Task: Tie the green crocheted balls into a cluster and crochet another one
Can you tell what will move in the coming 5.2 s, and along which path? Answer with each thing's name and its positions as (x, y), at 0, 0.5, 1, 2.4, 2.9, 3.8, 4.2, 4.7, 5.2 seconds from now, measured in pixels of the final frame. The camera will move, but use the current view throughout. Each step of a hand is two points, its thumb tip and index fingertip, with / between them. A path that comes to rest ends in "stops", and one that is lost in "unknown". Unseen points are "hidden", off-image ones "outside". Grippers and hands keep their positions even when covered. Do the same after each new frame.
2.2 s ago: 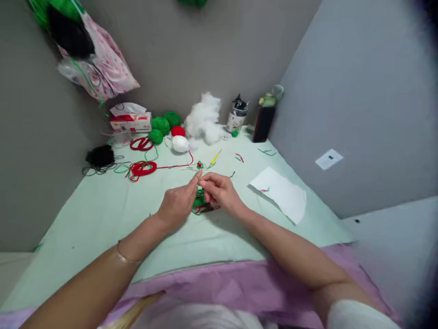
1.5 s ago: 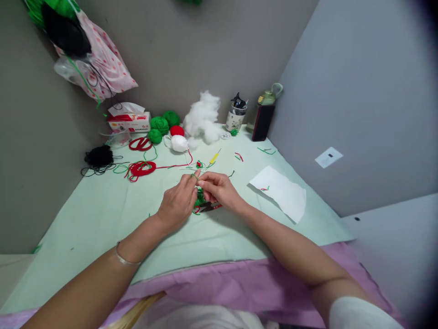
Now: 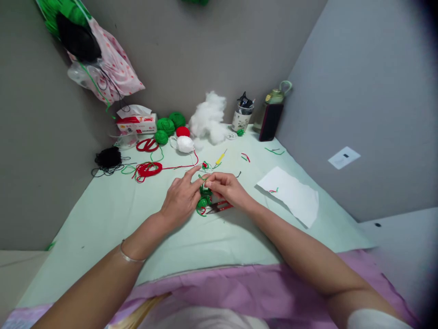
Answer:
left hand: (196, 188)/(208, 180) (204, 182)/(201, 181) (204, 183)/(199, 189) (205, 184)/(201, 189) (204, 185)/(201, 184) (199, 179)/(197, 182) (197, 177)/(197, 182) (198, 178)/(197, 181) (203, 183)/(201, 177)

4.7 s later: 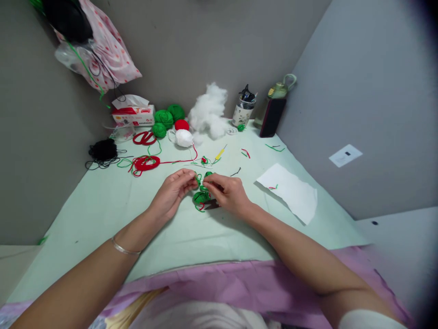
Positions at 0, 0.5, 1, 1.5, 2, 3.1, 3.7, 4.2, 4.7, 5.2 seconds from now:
needle threaded with green yarn: (202, 182) (204, 179) (204, 178) (205, 175) (212, 172) (205, 179) (205, 178) (207, 174) (207, 178) (206, 180)
left hand: (197, 173)/(195, 176) (202, 179)/(200, 172) (204, 179)/(202, 171) (208, 182)/(203, 175) (209, 185)/(206, 177) (207, 183)/(203, 176) (206, 182)/(202, 175) (204, 181)/(201, 174) (196, 178)/(200, 175) (195, 173)/(194, 178)
right hand: (205, 183)/(202, 186) (207, 181)/(204, 184) (206, 182)/(204, 185) (207, 173)/(208, 186) (209, 174)/(213, 177) (205, 183)/(206, 177) (208, 178)/(206, 182) (212, 177)/(207, 179) (208, 181)/(206, 184) (208, 183)/(206, 186)

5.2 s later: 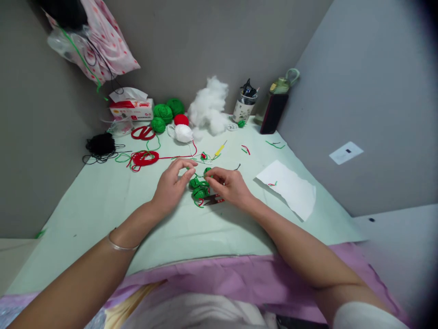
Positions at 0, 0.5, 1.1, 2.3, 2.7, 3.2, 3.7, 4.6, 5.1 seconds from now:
small green crocheted ball: (194, 184) (194, 184) (194, 184) (194, 184) (194, 184) (194, 184) (251, 179) hidden hidden
needle threaded with green yarn: (205, 175) (204, 176) (204, 176) (230, 154) (224, 157) (219, 166) (255, 135) (217, 161) (206, 175)
left hand: (194, 168)/(193, 174) (196, 175)/(199, 178) (177, 153)/(179, 156) (201, 170)/(204, 180) (197, 164)/(202, 167) (210, 184)/(209, 187) (206, 198)/(204, 193) (200, 178)/(201, 179) (191, 162)/(199, 168)
right hand: (208, 179)/(205, 182) (207, 178)/(206, 182) (207, 177)/(207, 183) (233, 149)/(233, 155) (225, 155)/(226, 160) (222, 158)/(222, 167) (253, 139)/(255, 140) (218, 162)/(220, 164) (209, 177)/(211, 180)

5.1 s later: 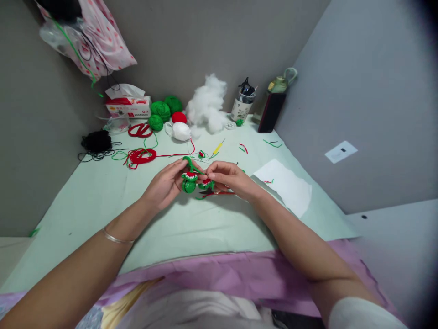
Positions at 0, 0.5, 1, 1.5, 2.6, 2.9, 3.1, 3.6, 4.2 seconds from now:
small green crocheted ball: hidden (216, 190) hidden hidden hidden hidden (236, 177) (214, 182) (215, 182)
needle threaded with green yarn: (203, 173) (206, 178) (204, 182) hidden (206, 180) (212, 174) (229, 151) (209, 169) (205, 174)
left hand: (189, 160)/(197, 166) (201, 176)/(196, 173) (203, 182)/(200, 184) (196, 172)/(197, 181) (197, 175)/(195, 176) (197, 176)/(194, 178) (198, 178)/(195, 179) (200, 181)/(198, 182) (201, 180)/(198, 182)
right hand: (206, 175)/(209, 178) (209, 176)/(212, 179) (206, 184)/(208, 186) (215, 176)/(208, 182) (207, 185)/(207, 188) (212, 177)/(213, 178) (230, 150)/(232, 152) (212, 168)/(212, 170) (208, 173)/(207, 175)

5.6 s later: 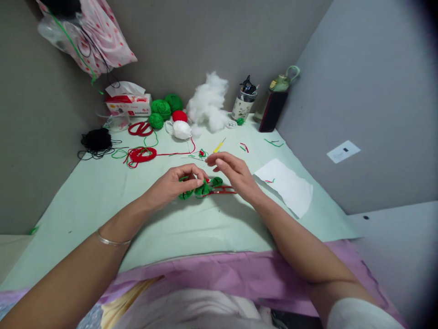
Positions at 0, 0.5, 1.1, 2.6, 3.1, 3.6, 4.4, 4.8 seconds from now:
green crocheted ball cluster with red and white trim: (200, 187) (197, 188) (195, 189) (196, 182) (195, 171) (194, 171) (194, 173) (198, 177)
needle threaded with green yarn: hidden (206, 179) (220, 160) (238, 140) (217, 157) (206, 173) stops
left hand: (205, 181)/(200, 186) (204, 179)/(204, 182) (204, 175)/(199, 180) (206, 196)/(207, 175) (195, 164)/(202, 164) (194, 162)/(196, 162) (195, 165)/(196, 161) (195, 163)/(198, 164)
right hand: (215, 160)/(207, 161) (205, 179)/(203, 181) (223, 156)/(225, 157) (239, 145)/(241, 147) (220, 157)/(221, 159) (210, 174)/(211, 175) (211, 174)/(212, 177) (208, 178)/(209, 179)

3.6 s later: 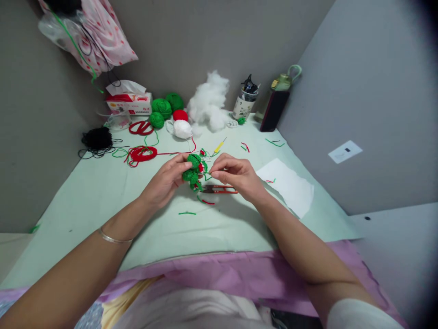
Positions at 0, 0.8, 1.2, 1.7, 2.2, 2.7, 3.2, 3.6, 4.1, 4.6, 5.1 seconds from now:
green crocheted ball cluster with red and white trim: (195, 171) (195, 172) (199, 177) (198, 178) (199, 178) (201, 176) (202, 177) (201, 176) (204, 180) (206, 185) (209, 184)
needle threaded with green yarn: (207, 173) (209, 174) (207, 175) (207, 169) (207, 169) (206, 171) (208, 172) (207, 171) (206, 169) (217, 159) (246, 145)
left hand: (195, 162)/(197, 162) (196, 164)/(197, 160) (196, 163)/(199, 164) (194, 164)/(199, 158) (195, 164)/(198, 159) (197, 165)/(201, 158) (202, 169)/(202, 164) (206, 170)/(205, 167) (206, 171)/(204, 175) (209, 177)/(206, 178) (209, 178)/(206, 179)
right hand: (211, 174)/(212, 174) (213, 173)/(213, 177) (209, 178)/(210, 178) (210, 170)/(209, 170) (211, 172)/(210, 172) (209, 172)/(208, 172) (207, 173)/(208, 173) (207, 177)/(207, 171) (209, 170)/(208, 172) (218, 158)/(220, 161) (248, 138)/(250, 146)

